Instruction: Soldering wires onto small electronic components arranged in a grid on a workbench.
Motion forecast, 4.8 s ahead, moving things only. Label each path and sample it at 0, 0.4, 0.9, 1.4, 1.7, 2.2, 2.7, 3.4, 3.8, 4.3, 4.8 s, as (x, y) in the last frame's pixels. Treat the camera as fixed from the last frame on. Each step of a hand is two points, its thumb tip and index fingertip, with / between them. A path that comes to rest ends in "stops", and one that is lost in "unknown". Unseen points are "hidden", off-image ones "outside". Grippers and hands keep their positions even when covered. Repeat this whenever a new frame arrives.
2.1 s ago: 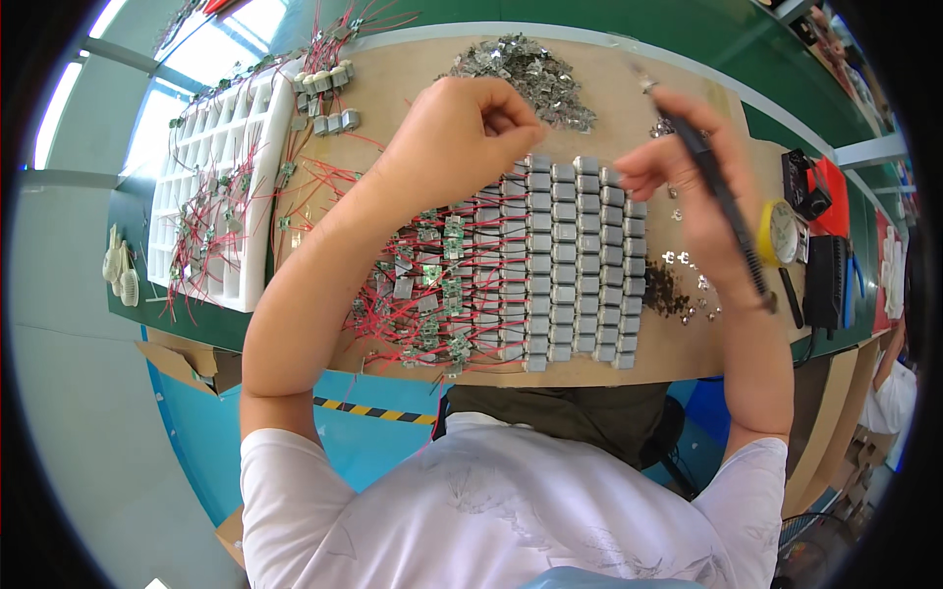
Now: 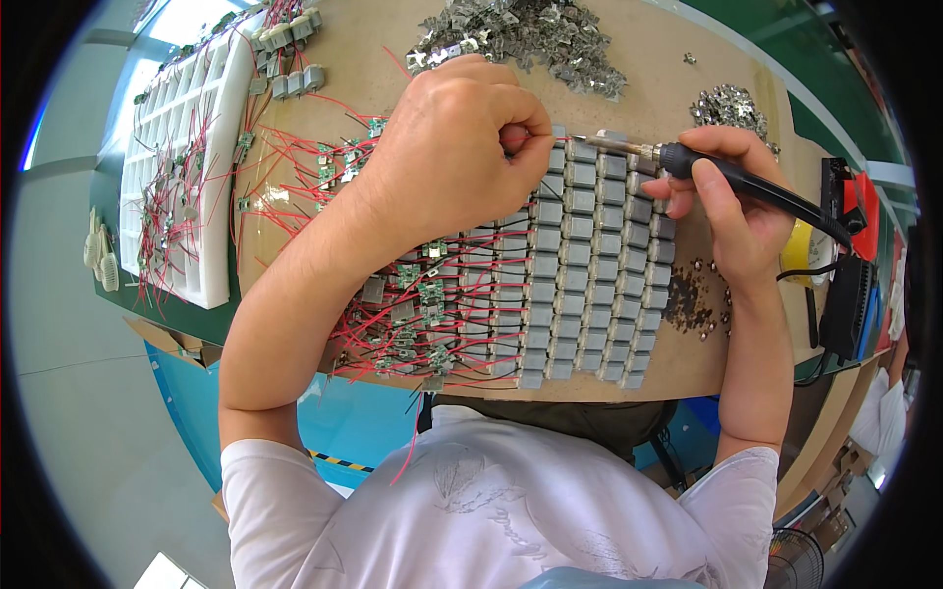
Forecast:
black soldering iron: (707, 168) (718, 169) (752, 173) (719, 181) (720, 184) (718, 184) (721, 185) (733, 180) (735, 168) (716, 169) (712, 166)
small circuit board with red and black wires: (516, 140) (516, 140) (516, 138) (515, 137) (514, 139) (506, 156) (515, 176) (496, 137) (483, 115) (502, 134) (492, 133)
right hand: (697, 165)/(685, 134) (714, 165)/(701, 135) (750, 170)/(733, 131) (717, 182)/(702, 147) (717, 181)/(700, 148) (722, 178)/(701, 148) (723, 180)/(706, 147) (734, 175)/(717, 142) (741, 163)/(721, 131) (713, 158)/(695, 133) (714, 158)/(696, 133)

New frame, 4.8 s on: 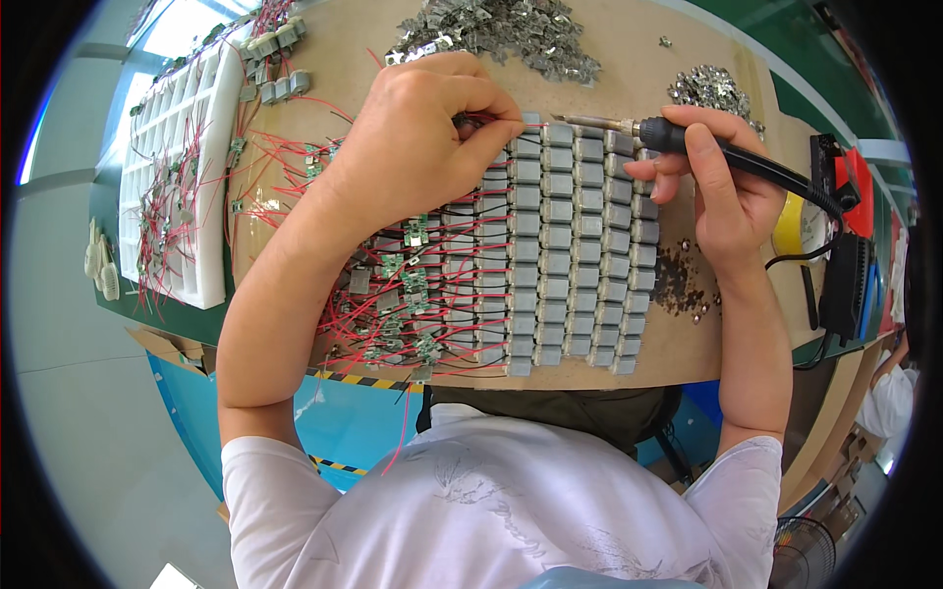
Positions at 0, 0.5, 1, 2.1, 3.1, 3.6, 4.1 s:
black soldering iron: (690, 143) (688, 136) (657, 145) (677, 133) (807, 127) (714, 134) (689, 129)
small circuit board with red and black wires: (470, 125) (467, 133) (476, 141) (483, 141) (518, 240) (489, 175) (470, 145)
left hand: (508, 126)/(506, 115) (528, 149)/(524, 143) (536, 164)/(530, 160) (546, 147)/(560, 133) (575, 223)/(586, 226) (556, 175)/(565, 170) (536, 145)/(537, 129)
right hand: (691, 134)/(671, 111) (645, 158)/(649, 127) (605, 177)/(614, 154) (622, 163)/(639, 129) (756, 101)/(777, 82) (671, 151)/(677, 129) (650, 146)/(654, 111)

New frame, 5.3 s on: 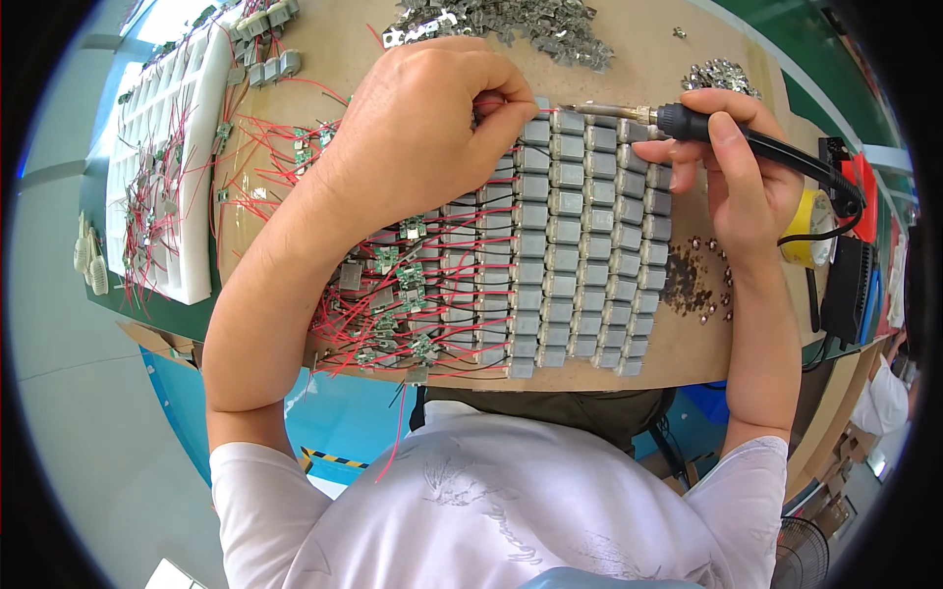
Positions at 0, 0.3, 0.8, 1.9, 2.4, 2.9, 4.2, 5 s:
black soldering iron: (713, 131) (710, 131) (709, 132) (711, 134) (710, 139) (724, 139) (639, 91) (645, 83)
right hand: (716, 118)/(686, 96) (712, 119)/(680, 98) (710, 121)/(681, 97) (714, 126)/(688, 102) (707, 134)/(685, 104) (727, 133)/(703, 103) (634, 136)/(602, 106) (641, 127)/(605, 95)

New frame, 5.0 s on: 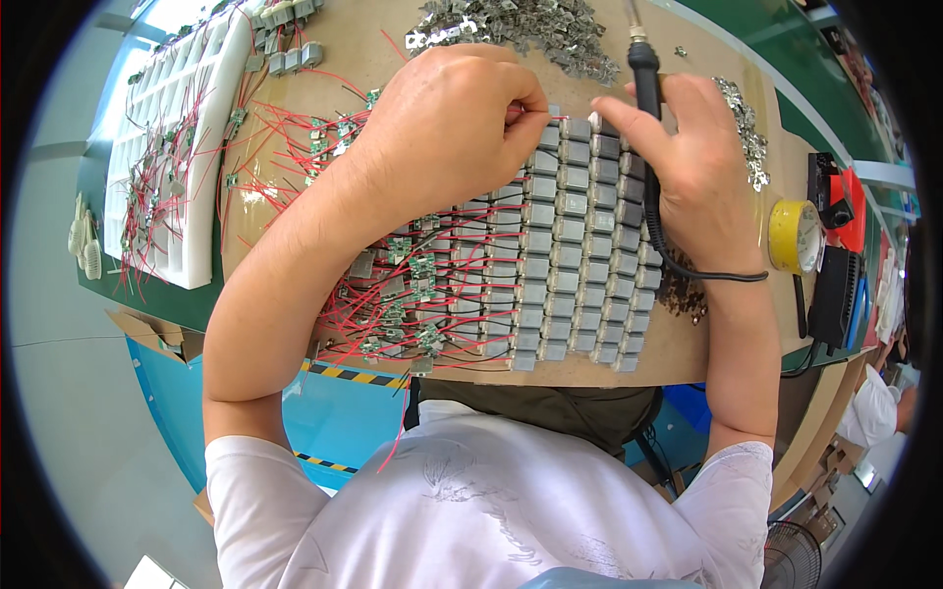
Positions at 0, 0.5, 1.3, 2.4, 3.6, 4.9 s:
black soldering iron: (648, 97) (725, 106) (722, 164) (703, 166) (707, 166) (711, 167)
right hand: (642, 138)/(611, 107) (716, 123)/(713, 70) (716, 155)/(707, 128) (696, 157)/(682, 133) (696, 159)/(684, 134) (707, 159)/(694, 132)

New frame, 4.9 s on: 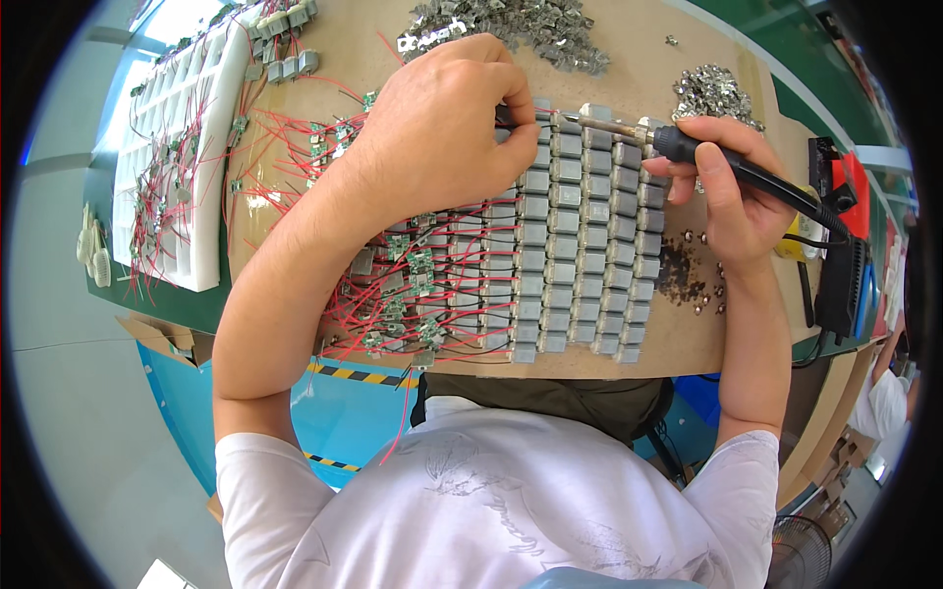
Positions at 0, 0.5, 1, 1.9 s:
black soldering iron: (704, 153) (781, 209) (797, 296) (822, 90)
right hand: (700, 146)/(685, 119) (753, 196)/(768, 159) (787, 281)/(802, 260) (815, 84)/(793, 32)

